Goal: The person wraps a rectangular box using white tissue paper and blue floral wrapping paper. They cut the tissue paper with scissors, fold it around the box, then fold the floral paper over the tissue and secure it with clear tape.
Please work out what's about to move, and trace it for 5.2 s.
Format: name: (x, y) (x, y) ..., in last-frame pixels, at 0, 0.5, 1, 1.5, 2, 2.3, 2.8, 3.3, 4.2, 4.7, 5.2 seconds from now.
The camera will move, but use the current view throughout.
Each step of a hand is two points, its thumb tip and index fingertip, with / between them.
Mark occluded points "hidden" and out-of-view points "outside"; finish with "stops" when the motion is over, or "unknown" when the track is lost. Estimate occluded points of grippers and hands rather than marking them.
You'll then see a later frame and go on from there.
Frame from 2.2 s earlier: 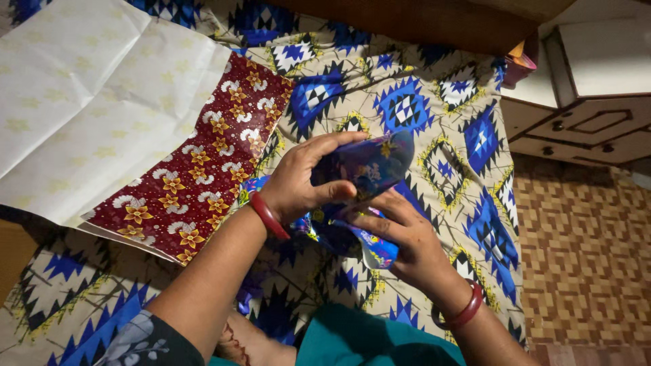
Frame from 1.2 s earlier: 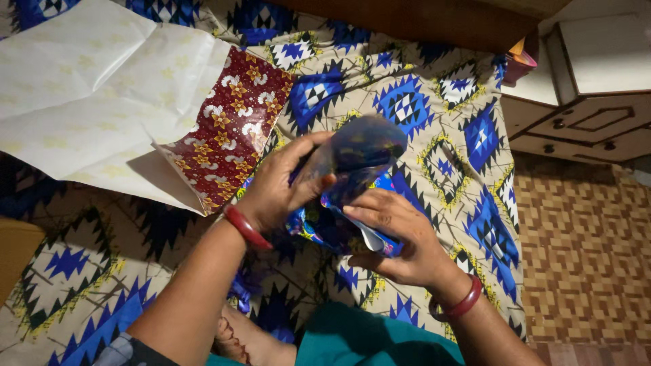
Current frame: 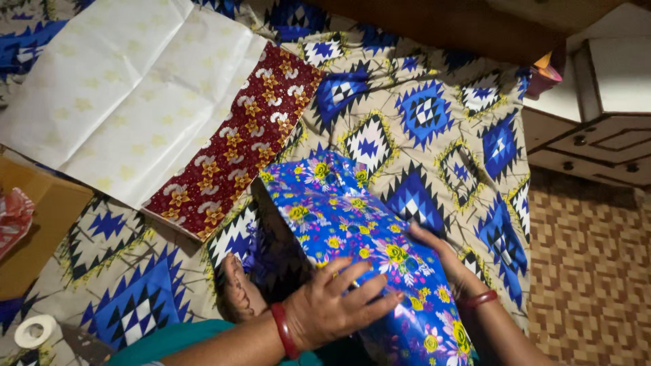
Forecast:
blue floral wrapping paper with white back: (361, 249) (329, 180) (330, 189) (329, 168) (392, 175) (395, 179) (383, 179) (371, 182) (360, 178) (355, 176) (352, 175)
red and green box: hidden hidden hidden hidden (351, 165) (351, 165) (338, 171) (330, 169) (329, 162) stops
left hand: (375, 310)/(401, 296) (325, 260)/(362, 244) (289, 209)/(284, 198) (341, 222)/(331, 183) (298, 193)/(271, 179) (323, 202)/(291, 172) (273, 219)/(291, 195) (198, 202)/(217, 172) (195, 199)/(175, 156) (168, 190)/(168, 156) (196, 214)/(166, 178)
right hand: (415, 228)/(391, 242) (385, 184)/(378, 159) (382, 182)/(389, 174) (330, 271)/(349, 198) (511, 196)/(538, 167) (496, 192)/(509, 167) (376, 182)/(375, 190) (371, 178)/(361, 185) (362, 176)/(353, 190) (283, 291)/(263, 279) (379, 157)/(383, 166)

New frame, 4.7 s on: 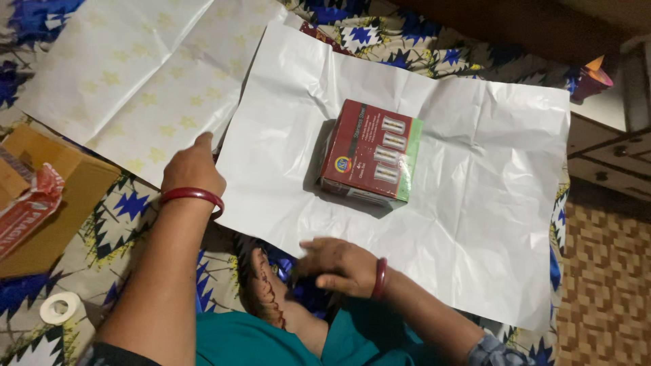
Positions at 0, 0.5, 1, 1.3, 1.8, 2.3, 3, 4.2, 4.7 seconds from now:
blue floral wrapping paper with white back: (397, 173) (393, 171) (392, 173) (393, 175) (389, 169) (405, 173) (395, 162) (381, 174) (382, 179)
red and green box: (371, 156) (367, 155) (369, 152) (372, 151) (371, 146) (371, 146) (371, 146) (376, 131) (374, 135)
left hand: (205, 171)/(206, 136) (230, 198)/(202, 158) (229, 171)/(221, 122) (219, 153)/(216, 103) (228, 184)/(203, 146) (293, 187)/(296, 121) (227, 152)/(227, 115) (336, 266)/(350, 222) (337, 257)/(340, 230)
right hand: (316, 287)/(295, 271) (421, 155)/(421, 163) (398, 163)/(411, 173) (400, 163)/(402, 169) (411, 171)/(427, 160) (511, 234)/(543, 239) (456, 166)/(448, 165) (409, 149)/(406, 156) (407, 153)/(420, 161)

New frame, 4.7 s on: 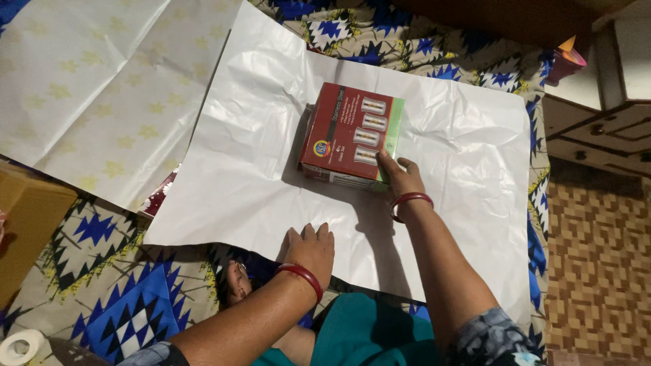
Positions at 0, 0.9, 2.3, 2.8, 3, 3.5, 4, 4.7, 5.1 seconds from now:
blue floral wrapping paper with white back: (361, 181) (338, 175) (357, 185) (355, 182) (351, 181) (353, 171) (368, 153) (364, 170) (364, 170)
red and green box: (351, 136) (345, 145) (348, 157) (348, 157) (348, 157) (359, 154) (375, 125) (367, 118) (367, 118)
left hand: (316, 264)/(319, 235) (318, 264)/(309, 251) (305, 283)/(278, 253) (266, 247)/(260, 279) (273, 242)/(266, 275) (248, 201)/(234, 218) (245, 103)/(238, 112) (241, 106)/(214, 62) (306, 193)/(292, 157)
right hand: (384, 154)/(399, 162) (358, 101)/(374, 65) (403, 150)/(400, 154) (399, 111)/(406, 107) (391, 91)/(393, 72) (418, 105)/(423, 100) (456, 112)/(462, 106) (453, 119)/(472, 93) (331, 243)/(334, 199)

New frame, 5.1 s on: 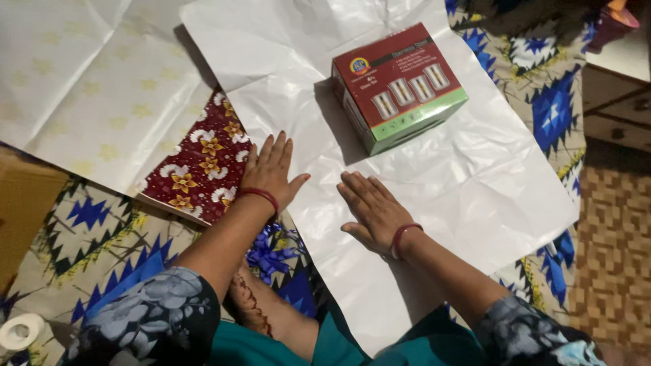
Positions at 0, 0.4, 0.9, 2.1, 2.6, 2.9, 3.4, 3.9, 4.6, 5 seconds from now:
blue floral wrapping paper with white back: (387, 153) (387, 153) (387, 153) (387, 153) (387, 153) (362, 138) (359, 134) (356, 140) stops
metal scissors: hidden hidden hidden (352, 260) (355, 227) (375, 220) (376, 217) stops
blue ribbon bow: (271, 254) (271, 254) (271, 254) (271, 254) (271, 254) (271, 254) (283, 233) (298, 207) (186, 141) (181, 139)
left hand: (308, 175)/(288, 137) (318, 210)/(300, 159) (145, 226)/(126, 206) (332, 192)/(327, 192) (338, 203)/(332, 201) (332, 226)/(286, 210) (389, 267)/(368, 202) (307, 171)/(311, 180) (159, 118)/(152, 146) (180, 145)/(142, 140)
right hand: (340, 227)/(340, 181) (329, 239)/(323, 195) (314, 264)/(302, 225) (387, 272)/(394, 250) (386, 258)/(391, 252) (379, 248)/(386, 253) (392, 240)/(388, 245) (383, 237)/(387, 246) stops

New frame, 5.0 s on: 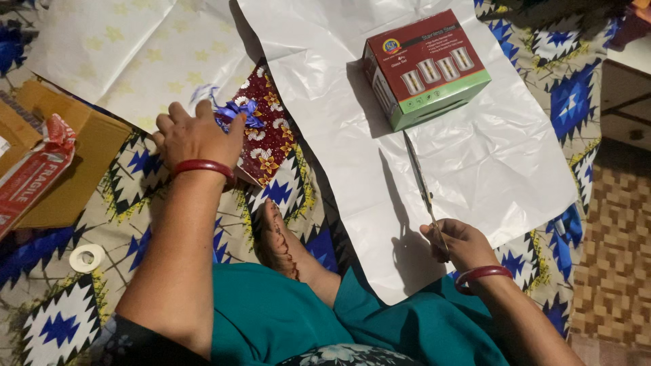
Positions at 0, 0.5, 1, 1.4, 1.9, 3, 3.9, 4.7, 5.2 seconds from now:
metal scissors: (428, 200) (431, 205) (429, 205) (415, 211) (520, 265) (500, 320) (498, 317) stops
blue ribbon bow: (238, 112) (255, 118) stops
left hand: (241, 116)/(206, 108) (383, 218)/(363, 173) (388, 255)/(380, 235) (411, 282)/(400, 244) (417, 283)/(407, 248) (428, 279)/(404, 234) (428, 279)/(404, 232) stops
right hand: (424, 229)/(428, 242) (425, 227)/(429, 240) (425, 230)/(430, 242) (425, 243)/(426, 247) (534, 306)/(559, 332) (523, 337)/outside (518, 343)/outside (513, 352)/outside (519, 342)/outside

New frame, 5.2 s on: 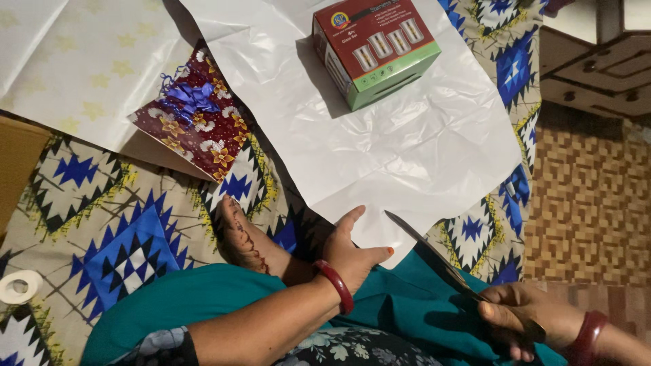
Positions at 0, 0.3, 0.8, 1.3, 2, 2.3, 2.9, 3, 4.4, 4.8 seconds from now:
blue floral wrapping paper with white back: (360, 107) (359, 106) (360, 105) (362, 105) (360, 104) (363, 104) (363, 104) (364, 104) (379, 106) (376, 107)
metal scissors: (458, 278) (454, 269) (439, 257) (432, 252) (430, 250) (419, 245) (417, 246) (417, 246) (400, 239) (395, 238)
left hand: (390, 251)/(363, 207) (391, 251)/(364, 207) (392, 250)/(365, 207) (390, 249)/(364, 206) (390, 249)/(363, 205) (392, 251)/(366, 207) (389, 249)/(363, 207) (387, 242)/(359, 203) (345, 224)/(312, 179) (344, 225)/(309, 179)
right hand: (475, 301)/(498, 325) (479, 275)/(501, 317) (456, 262)/(477, 300) (446, 270)/(468, 298) (444, 263)/(465, 295) (431, 258)/(448, 286) (423, 265)/(445, 286) (424, 265)/(446, 286) (414, 244)/(429, 275) (408, 244)/(426, 273)

